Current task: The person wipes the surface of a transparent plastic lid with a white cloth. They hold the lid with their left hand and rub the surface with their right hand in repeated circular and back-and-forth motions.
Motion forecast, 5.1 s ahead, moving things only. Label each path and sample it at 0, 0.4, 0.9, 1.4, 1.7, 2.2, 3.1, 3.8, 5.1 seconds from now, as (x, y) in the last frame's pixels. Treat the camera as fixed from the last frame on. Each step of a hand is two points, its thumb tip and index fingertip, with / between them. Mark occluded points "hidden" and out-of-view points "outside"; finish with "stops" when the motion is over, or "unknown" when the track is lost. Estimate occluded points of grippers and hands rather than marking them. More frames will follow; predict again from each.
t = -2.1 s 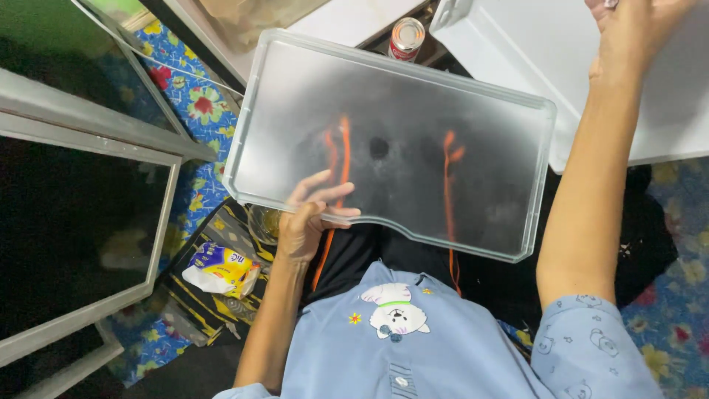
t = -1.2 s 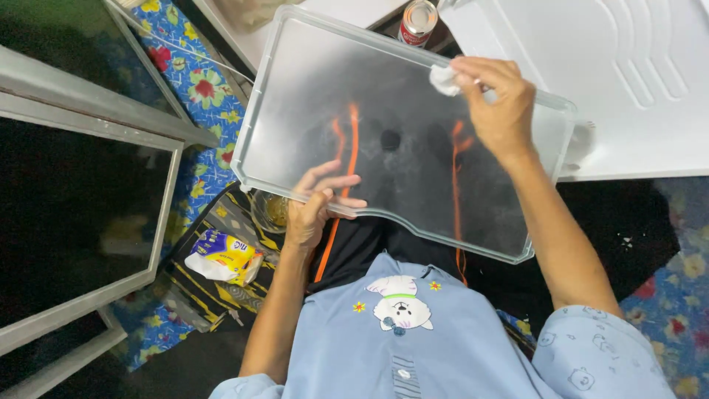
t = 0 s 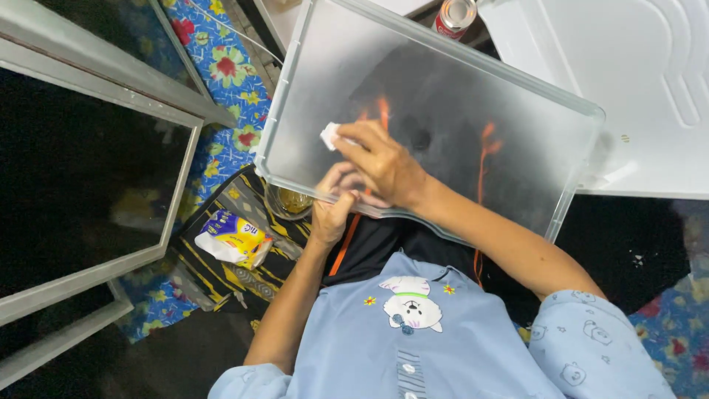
transparent plastic lid: (428, 133) (426, 130) (430, 138) (435, 140) (434, 138) (438, 144) (435, 141) (418, 143) (398, 144)
crumpled white cloth: (332, 136) (366, 26) (338, 6) (408, 71) (443, 74) (456, 93) (571, 149) (486, 107) (441, 114)
left hand: (358, 193)/(363, 171) (357, 190)/(366, 160) (357, 192)/(368, 163) (356, 192)/(367, 164) (356, 192)/(368, 164) (358, 194)/(369, 164) (357, 192)/(367, 161) (359, 211)/(360, 159) (347, 212)/(341, 163)
right hand: (340, 163)/(337, 141) (376, 40)/(364, 29) (349, 9)/(341, 3) (422, 80)/(408, 71) (459, 85)/(441, 76) (469, 104)/(457, 95) (574, 160)/(573, 150) (498, 119)/(485, 107) (448, 131)/(438, 120)

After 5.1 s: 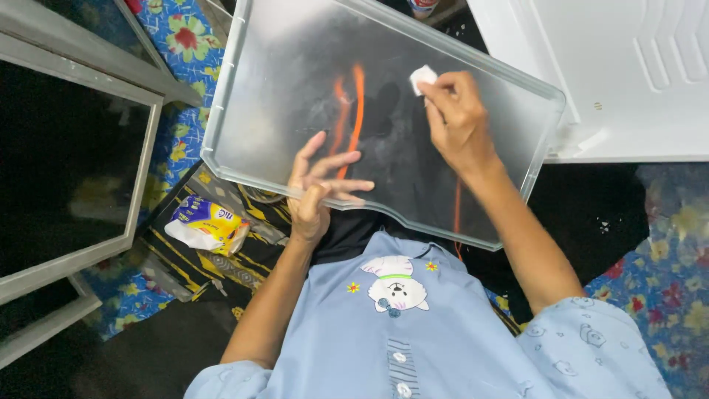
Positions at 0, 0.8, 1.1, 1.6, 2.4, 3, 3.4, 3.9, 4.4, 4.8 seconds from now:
transparent plastic lid: (380, 113) (379, 114) (378, 115) (386, 113) (389, 114) (391, 116) (391, 117) (386, 115) (387, 113) (393, 119)
crumpled white cloth: (423, 80) (328, 105) (309, 20) (228, 139) (551, 115) (432, 89) (419, 99) (255, 131) (403, 207) (465, 209)
left hand: (329, 187)/(320, 136) (328, 182)/(320, 135) (328, 184)/(319, 137) (318, 194)/(301, 157) (335, 174)/(326, 129) (332, 177)/(324, 132) (327, 175)/(322, 133) (274, 169)/(304, 132) (279, 171)/(308, 133) (296, 160)/(311, 129)
right hand: (431, 98)/(421, 87) (345, 110)/(327, 105) (321, 39)/(306, 29) (245, 156)/(238, 150) (544, 130)/(540, 117) (433, 108)/(428, 96) (427, 113)/(417, 104) (272, 144)/(262, 139) (416, 216)/(406, 213) (480, 219)/(469, 211)

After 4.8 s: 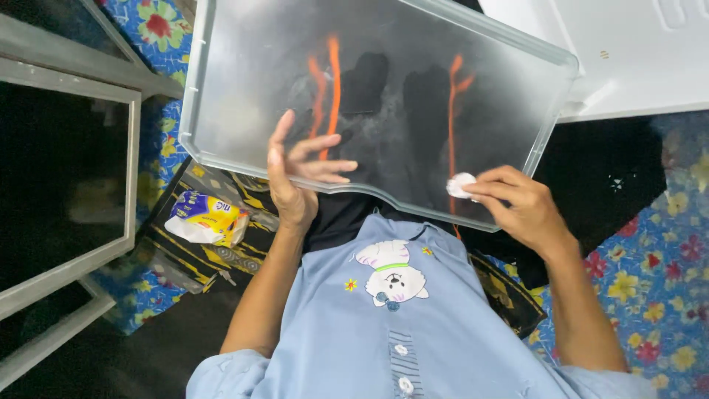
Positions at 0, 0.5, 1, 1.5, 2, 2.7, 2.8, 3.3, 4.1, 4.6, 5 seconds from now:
transparent plastic lid: (374, 95) (371, 92) (370, 93) (372, 90) (374, 99) (373, 91) (374, 91) (373, 94) (371, 95) (378, 89) (367, 82)
crumpled white cloth: (461, 185) (436, 103) (486, 64) (550, 64) (441, 94) outside outside (220, 30) (355, 115) (414, 144) (450, 135)
left hand: (273, 151)/(288, 115) (276, 150)/(288, 114) (281, 150)/(289, 116) (288, 152)/(291, 117) (285, 151)/(291, 115) (287, 149)/(298, 115) (289, 150)/(298, 116) (290, 153)/(298, 120) (274, 155)/(292, 117) (260, 158)/(270, 121) (257, 157)/(259, 119)
right hand: (477, 194)/(465, 187) (446, 114)/(443, 114) (493, 80)/(483, 71) (549, 77)/(540, 61) (447, 104)/(445, 103) unknown

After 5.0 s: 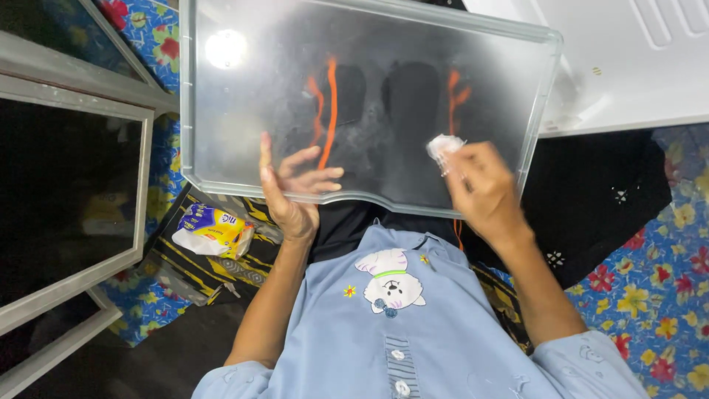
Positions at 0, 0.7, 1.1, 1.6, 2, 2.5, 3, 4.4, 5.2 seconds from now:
transparent plastic lid: (366, 102) (363, 100) (357, 102) (356, 102) (344, 101) (354, 106) (356, 108) (361, 105) (406, 133)
crumpled white cloth: (445, 151) (416, 166) (319, 156) (234, 151) (261, 94) (294, 26) (509, 69) (364, 132) (529, 118)
left hand: (261, 173)/(263, 137) (259, 171)/(261, 136) (257, 170)/(260, 137) (257, 177)/(263, 138) (262, 175)/(257, 141) (279, 168)/(263, 137) (283, 165)/(266, 134) (282, 166)/(266, 134) (303, 176)/(289, 134)
right hand: (449, 163)/(449, 164) (422, 173)/(417, 175) (333, 163)/(322, 160) (246, 175)/(239, 156) (280, 44)/(265, 40) (322, 33)/(304, 24) (514, 78)/(508, 67) (377, 138)/(374, 136) (524, 132)/(528, 121)

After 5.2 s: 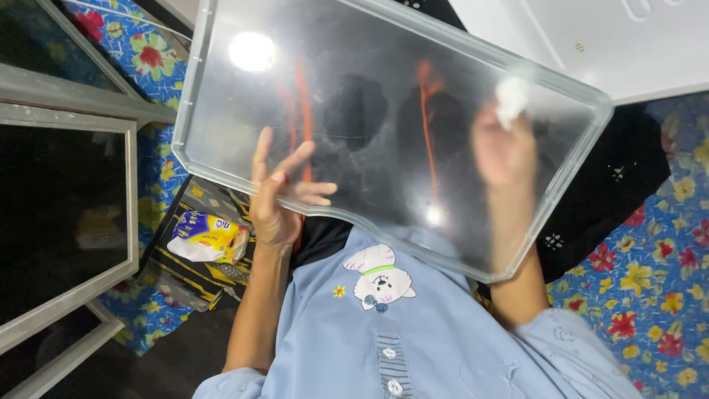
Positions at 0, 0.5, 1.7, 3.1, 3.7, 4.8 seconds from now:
transparent plastic lid: (383, 124) (392, 130) (411, 129) (385, 77) (378, 85) (377, 80)
crumpled white cloth: (511, 100) (520, 76) (335, 106) (353, 141) (446, 131) (355, 152)
left hand: (281, 176)/(265, 134) (277, 184)/(259, 141) (304, 205)/(282, 136) (294, 192)/(248, 132) (293, 189)/(246, 133) (297, 187)/(253, 132)
right hand: (506, 115)/(509, 103) (522, 85)/(517, 70) (354, 111)/(343, 94) (372, 140)/(367, 125) (461, 144)/(460, 129) (369, 158)/(359, 140)

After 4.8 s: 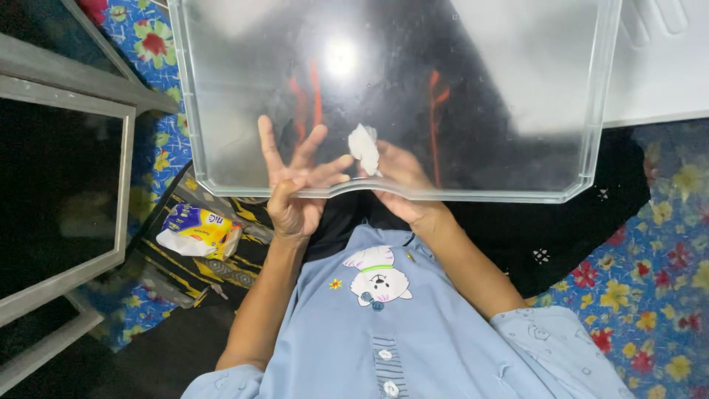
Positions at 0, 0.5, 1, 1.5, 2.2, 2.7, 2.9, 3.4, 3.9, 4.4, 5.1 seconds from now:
transparent plastic lid: (393, 80) (437, 132) (471, 114) (493, 143) (443, 117) (440, 118) (466, 132) (466, 132) (423, 105) (359, 127) (440, 132)
crumpled white cloth: (364, 150) (347, 112) (379, 31) (370, 2) (325, 140) (313, 99) (347, 41) (270, 166) (462, 61) (513, 77) (441, 40)
left hand: (307, 180)/(265, 122) (323, 198)/(300, 130) (361, 202)/(337, 134) (371, 219)/(356, 143) (350, 215)/(361, 164) (344, 215)/(359, 169) (350, 216)/(365, 175) (359, 227)/(377, 177) (313, 204)/(324, 152) (285, 202)/(299, 162) (334, 212)/(352, 170)
right hand: (379, 156)/(369, 138) (364, 120)/(356, 99) (382, 57)/(379, 33) (374, 9)/outside (339, 129)/(327, 121) (331, 98)/(321, 78) (357, 61)/(350, 36) (275, 159)/(264, 146) (476, 68)/(466, 43) (522, 89)/(523, 70) (458, 56)/(453, 37)

